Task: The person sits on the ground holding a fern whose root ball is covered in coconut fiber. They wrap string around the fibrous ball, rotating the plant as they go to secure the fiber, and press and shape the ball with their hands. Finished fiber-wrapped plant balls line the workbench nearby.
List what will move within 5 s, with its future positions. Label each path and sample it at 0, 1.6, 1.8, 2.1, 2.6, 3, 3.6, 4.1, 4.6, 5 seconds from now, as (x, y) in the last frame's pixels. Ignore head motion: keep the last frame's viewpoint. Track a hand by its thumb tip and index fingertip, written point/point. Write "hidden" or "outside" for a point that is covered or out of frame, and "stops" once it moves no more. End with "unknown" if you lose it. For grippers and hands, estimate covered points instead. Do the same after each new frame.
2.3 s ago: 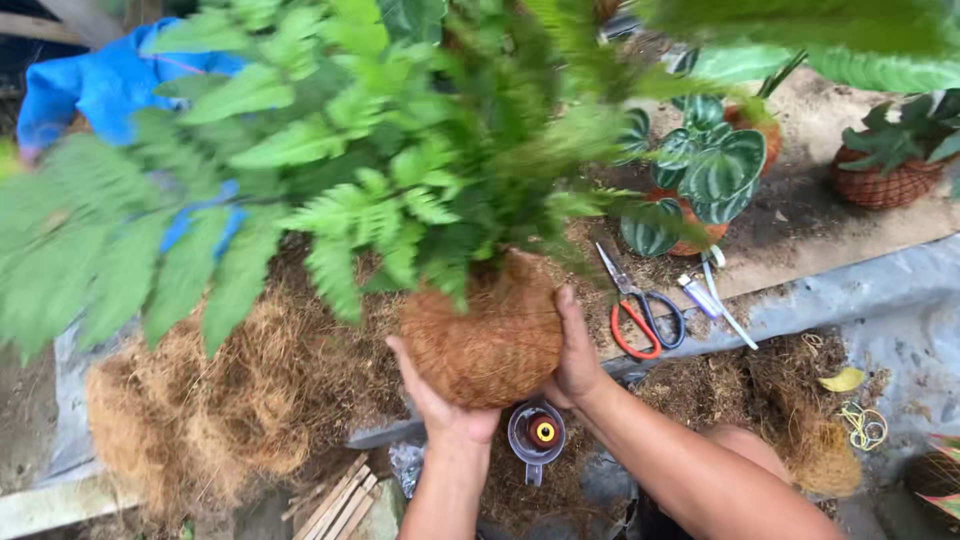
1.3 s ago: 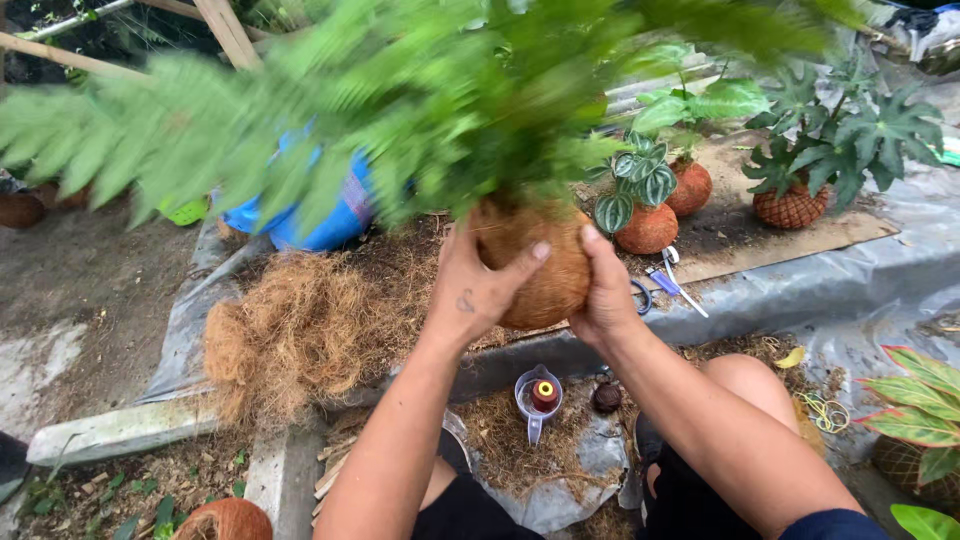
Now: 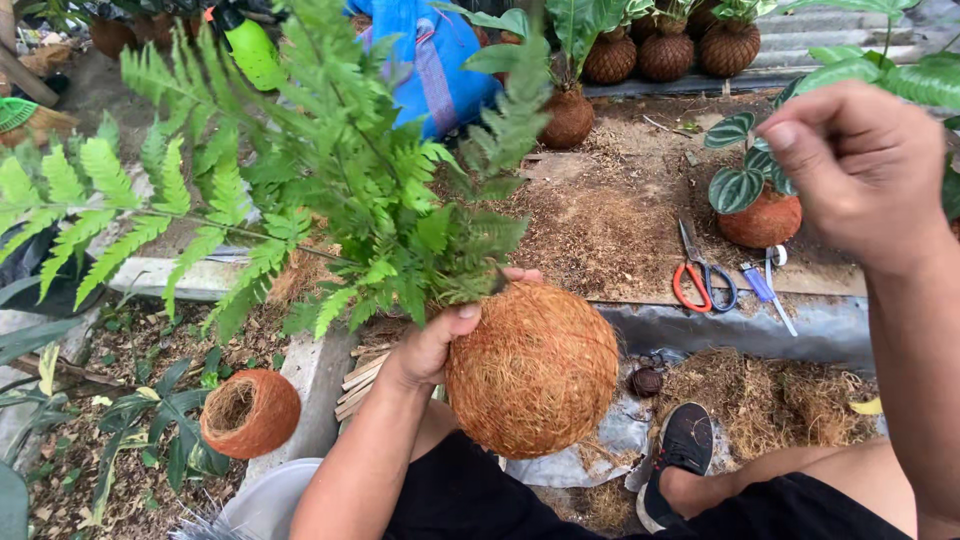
fern with coconut fiber root ball: (530, 368) (509, 287) (526, 287) (481, 234) (521, 280) (522, 283) (478, 267) (499, 323) (490, 344) (467, 365)
left hand: (474, 311)/(521, 273) (437, 248)/(472, 230) (433, 249)/(488, 233) (405, 232)/(431, 216) (422, 254)/(480, 231) (462, 259)/(468, 232) (401, 216)/(456, 211) (447, 255)/(478, 257) (467, 285)/(457, 281) (415, 335)/(421, 317)
right hand: (780, 140)/(779, 147) (635, 56)/(632, 60) (537, 253)/(513, 249) (552, 384)/(541, 372) (516, 291)/(510, 275) (598, 285)/(590, 279) (561, 424)/(548, 417) (507, 272)/(482, 262) (510, 275)/(499, 267) (461, 289)/(464, 284)

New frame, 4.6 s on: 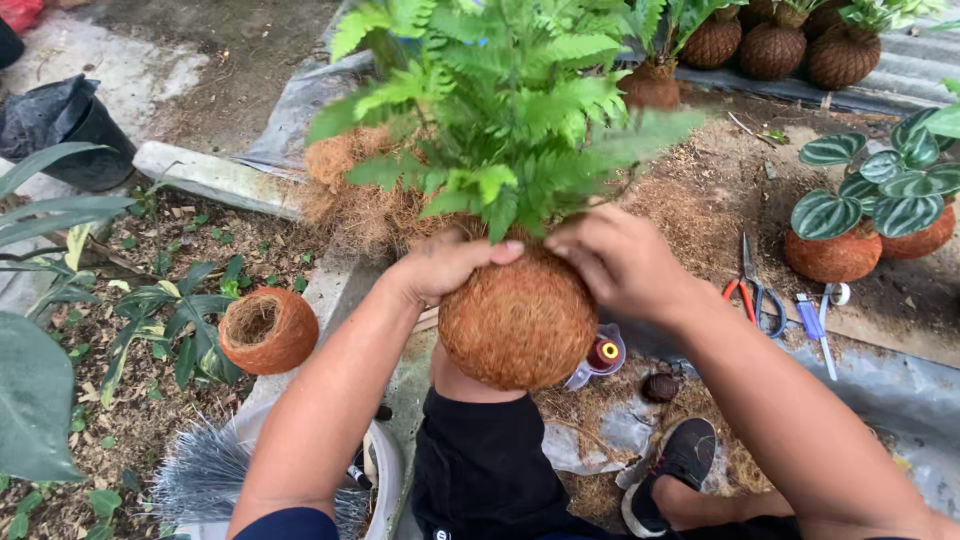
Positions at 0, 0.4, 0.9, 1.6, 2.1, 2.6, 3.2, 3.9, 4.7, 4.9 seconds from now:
fern with coconut fiber root ball: (518, 316) (495, 334) (496, 355) (515, 276) (525, 266) (525, 301) (517, 294) (515, 274) (534, 283) (529, 291)
left hand: (510, 252)/(496, 244) (450, 292)/(456, 274) (451, 305)/(459, 291) (491, 211)/(498, 213) (492, 189)/(504, 199) (506, 220)/(518, 232) (507, 219)/(520, 231) (482, 196)/(511, 211) (516, 208)/(533, 224) (497, 229)/(528, 238)
right hand: (564, 253)/(556, 242) (510, 256)/(513, 252) (515, 224)/(503, 221) (578, 374)/(557, 348) (547, 359)/(540, 340) (539, 215)/(535, 215) (600, 358)/(575, 337) (553, 416)/(541, 399) (588, 221)/(576, 216) (541, 220)/(532, 221)

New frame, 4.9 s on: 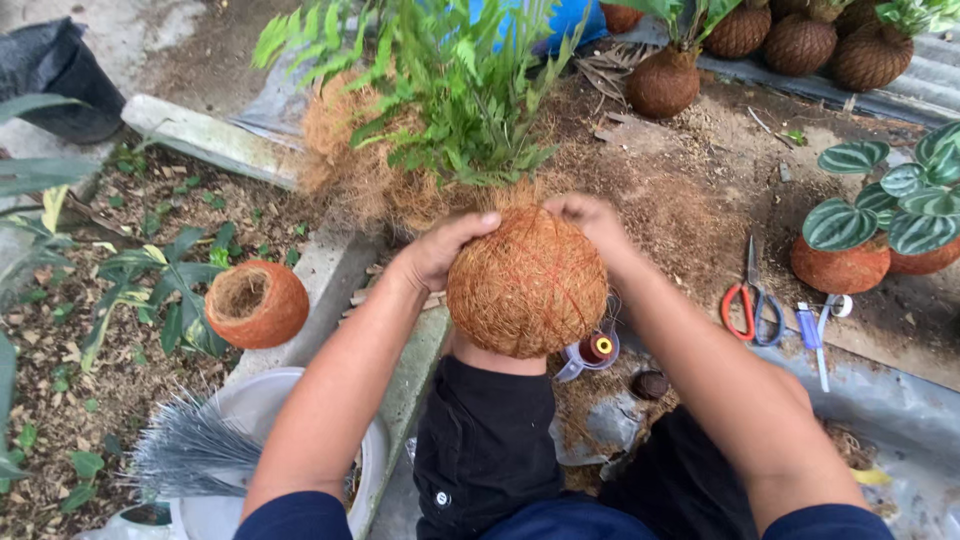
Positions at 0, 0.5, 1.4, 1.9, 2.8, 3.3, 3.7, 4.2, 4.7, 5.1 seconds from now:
fern with coconut fiber root ball: (526, 280) (522, 271) (521, 280) (527, 238) (538, 283) (528, 285) (526, 249) (538, 293) (525, 271) (511, 304)
left hand: (499, 214)/(529, 226) (477, 197)/(518, 207) (485, 205)/(518, 217) (471, 170)/(509, 179) (497, 204)/(529, 204) (513, 217)/(525, 202) (483, 171)/(512, 183) (514, 216)/(530, 209) (506, 206)/(511, 200) (478, 253)/(484, 228)
right hand: (545, 208)/(535, 208) (550, 376)/(547, 364) (613, 256)/(585, 239) (528, 310)/(522, 294) (550, 237)/(532, 223) (590, 256)/(579, 241) (535, 337)/(528, 330) (569, 198)/(558, 194) (569, 353)/(556, 333) (537, 215)/(533, 218)

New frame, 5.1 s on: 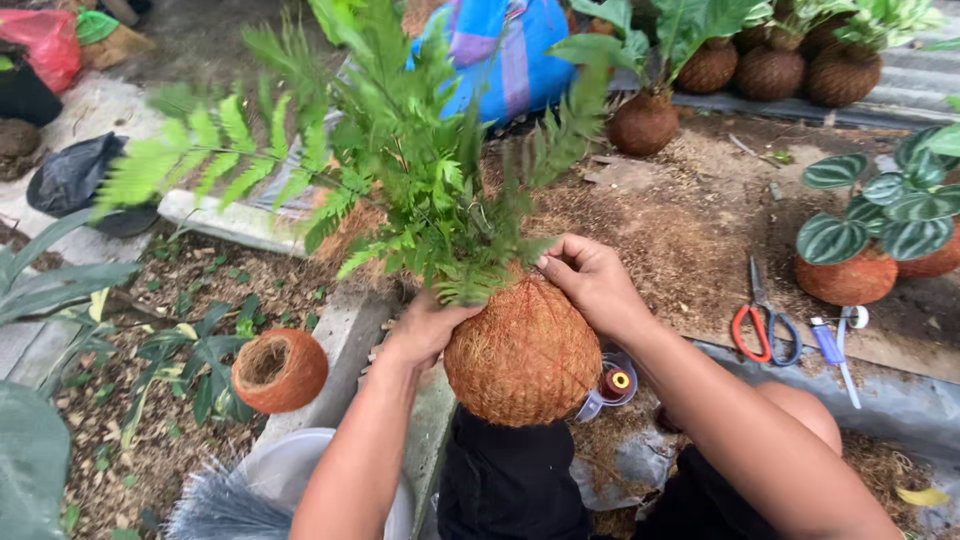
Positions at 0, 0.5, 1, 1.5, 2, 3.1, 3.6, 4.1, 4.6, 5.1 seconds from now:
fern with coconut fiber root ball: (522, 348) (504, 390) (532, 361) (520, 303) (540, 323) (533, 320) (537, 325) (533, 346) (507, 374) (521, 386)
left hand: (484, 302)/(488, 277) (469, 342)/(473, 307) (473, 303)/(502, 274) (495, 250)/(498, 239) (493, 263)/(526, 261) (506, 257)/(527, 260) (494, 262)/(531, 251) (511, 286)/(529, 268) (483, 328)/(488, 321) (473, 340)/(496, 310)
right hand: (537, 260)/(533, 263) (509, 293)/(516, 292) (532, 272)/(520, 269) (593, 465)/(565, 436) (537, 351)/(535, 322) (602, 441)/(578, 414) (542, 371)/(540, 332) (560, 285)/(550, 277) (518, 321)/(510, 312) (508, 263)/(501, 263)

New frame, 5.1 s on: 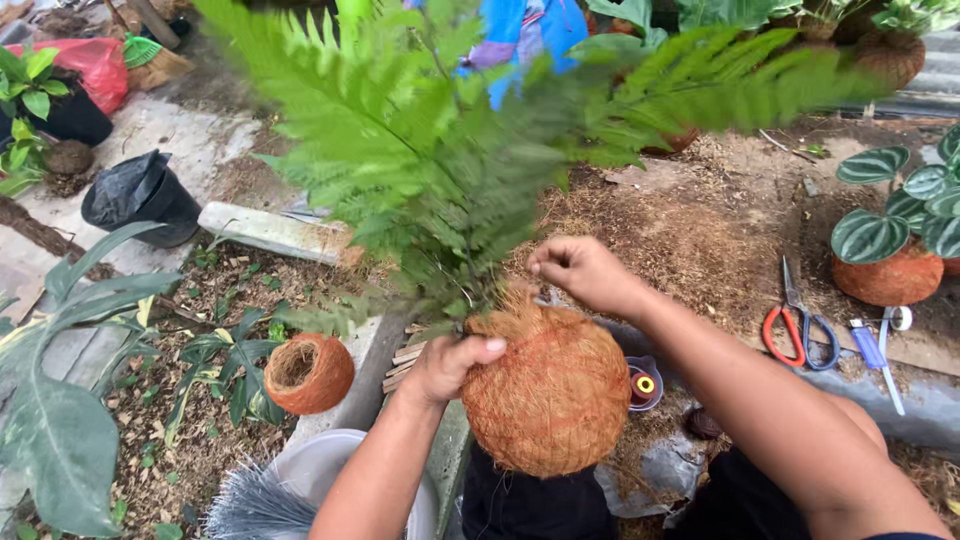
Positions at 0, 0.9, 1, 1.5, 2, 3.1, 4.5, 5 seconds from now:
fern with coconut fiber root ball: (543, 388) (544, 343) (541, 338) (542, 340) (534, 289) (536, 270) (537, 272) (553, 319)
left hand: (494, 343)/(517, 312) (496, 278)/(520, 264) (479, 274)/(515, 260) (512, 276)/(528, 278) (488, 235)/(507, 234) (447, 254)/(504, 227) (445, 276)/(493, 241) (460, 307)/(504, 275)
right hand: (529, 266)/(522, 266) (550, 255)/(544, 253) (554, 317)/(542, 282) (577, 297)/(569, 287) (576, 428)/(568, 417) (602, 422)/(591, 411) (558, 376)/(550, 360) (600, 228)/(596, 228)

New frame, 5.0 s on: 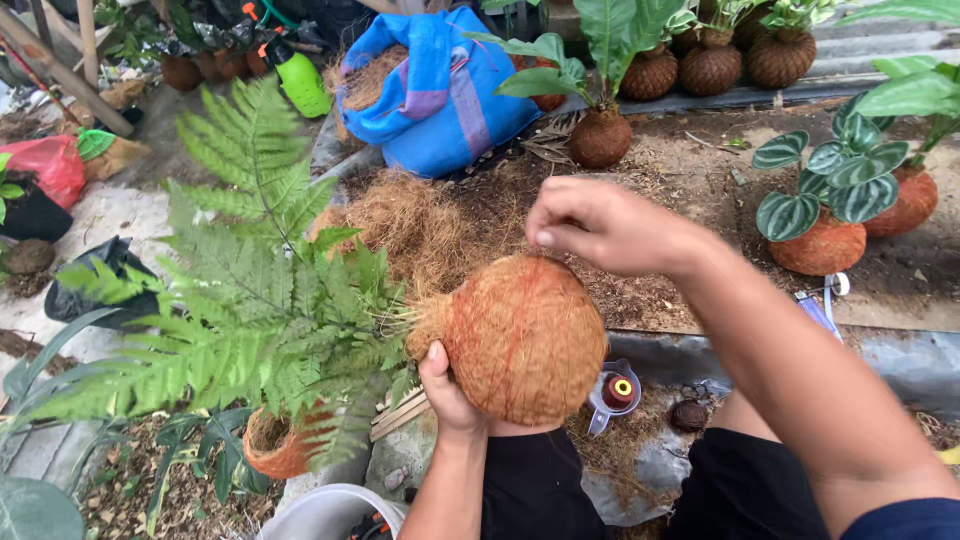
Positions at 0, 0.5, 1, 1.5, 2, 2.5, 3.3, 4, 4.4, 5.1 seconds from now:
fern with coconut fiber root ball: (522, 339) (497, 315) (520, 366) (530, 365) (494, 315) (522, 323) (507, 309) (535, 357) (474, 301) (477, 304)
left hand: (430, 343)/(469, 304) (413, 332)/(441, 287) (425, 360)/(465, 300) (446, 323)/(498, 307) (413, 292)/(459, 274) (435, 293)/(479, 276) (413, 305)/(460, 272) (431, 332)/(487, 299) (384, 321)/(433, 264) (388, 315)/(440, 267)
right hand: (544, 246)/(541, 247) (566, 448)/(555, 441) (520, 255)/(515, 260) (522, 260)/(519, 264) (585, 448)/(572, 439) (540, 333)/(532, 315) (531, 380)/(523, 342) (524, 261)/(515, 260) (558, 467)/(549, 459) (545, 455)/(536, 450)

